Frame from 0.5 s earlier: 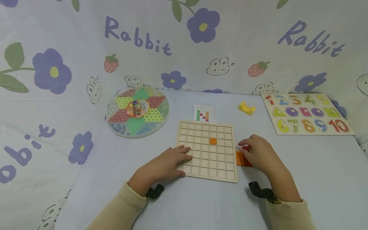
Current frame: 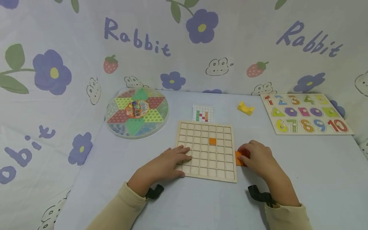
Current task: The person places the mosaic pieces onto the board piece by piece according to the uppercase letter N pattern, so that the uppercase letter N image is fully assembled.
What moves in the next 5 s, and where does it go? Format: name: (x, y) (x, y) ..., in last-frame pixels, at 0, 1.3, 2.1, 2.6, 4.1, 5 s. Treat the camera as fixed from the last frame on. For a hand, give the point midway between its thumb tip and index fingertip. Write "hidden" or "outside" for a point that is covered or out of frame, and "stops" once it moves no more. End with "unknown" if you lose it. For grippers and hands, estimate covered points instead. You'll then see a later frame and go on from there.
orange square tile: (239, 155) (212, 144) (211, 148) stops
orange square tile: (239, 162) (239, 162) (239, 162) (239, 162) (229, 153) (212, 155)
right hand: (236, 151) (214, 140) (213, 145) (234, 140) (227, 148) (213, 151)

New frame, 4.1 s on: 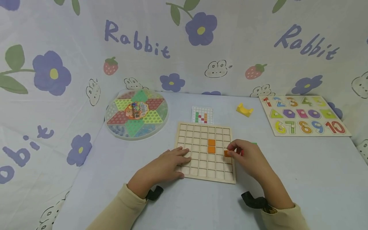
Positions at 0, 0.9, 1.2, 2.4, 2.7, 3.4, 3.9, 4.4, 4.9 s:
orange square tile: (228, 154) (211, 157) stops
red square tile: (245, 151) (245, 151) (245, 151) (244, 150) (245, 150) (222, 155) (212, 165) stops
right hand: (226, 149) (212, 153) (212, 153) (241, 147) (242, 146) (223, 150) (212, 159) (212, 161) (233, 151)

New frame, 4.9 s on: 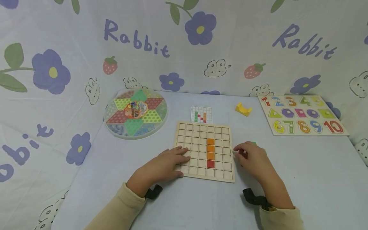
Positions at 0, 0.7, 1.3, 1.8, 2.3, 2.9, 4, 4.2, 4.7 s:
red square tile: (244, 155) (243, 156) (220, 150) (203, 151) (202, 155) stops
red square tile: (245, 164) (245, 164) (245, 164) (245, 164) (245, 164) hidden (244, 160) (245, 156) (214, 149)
left hand: (190, 162) (183, 156) unknown
right hand: (232, 150) (240, 153) (221, 145) (204, 146) (203, 150) (211, 146) (239, 158) (239, 155) (213, 145)

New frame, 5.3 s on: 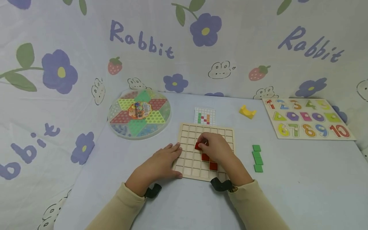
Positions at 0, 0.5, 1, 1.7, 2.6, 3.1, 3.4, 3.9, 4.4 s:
green square tile: (256, 148) (256, 148) (256, 148) (256, 147) (216, 139) (199, 139) stops
right hand: (200, 142) (199, 145) (217, 137) (253, 144) (218, 136) (201, 136) stops

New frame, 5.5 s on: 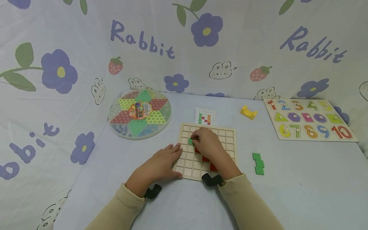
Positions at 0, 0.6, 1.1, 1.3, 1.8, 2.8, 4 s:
green square tile: (256, 157) (256, 156) (256, 156) (256, 156) (252, 149) (190, 148) (190, 148)
right hand: (194, 138) (232, 135) (253, 152) (254, 153) (248, 145) (193, 144) (248, 149)

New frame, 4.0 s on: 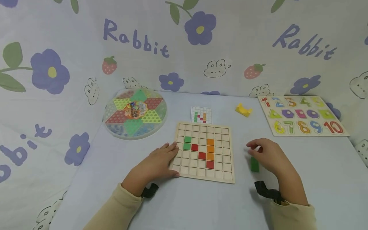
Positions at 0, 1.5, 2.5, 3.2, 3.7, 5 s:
green square tile: (254, 161) (254, 159) (186, 150) (185, 154) stops
green square tile: (255, 168) (255, 168) (255, 168) (255, 168) hidden (244, 160)
right hand: (243, 146) (252, 154) (189, 146) (188, 150) (217, 142) (242, 156)

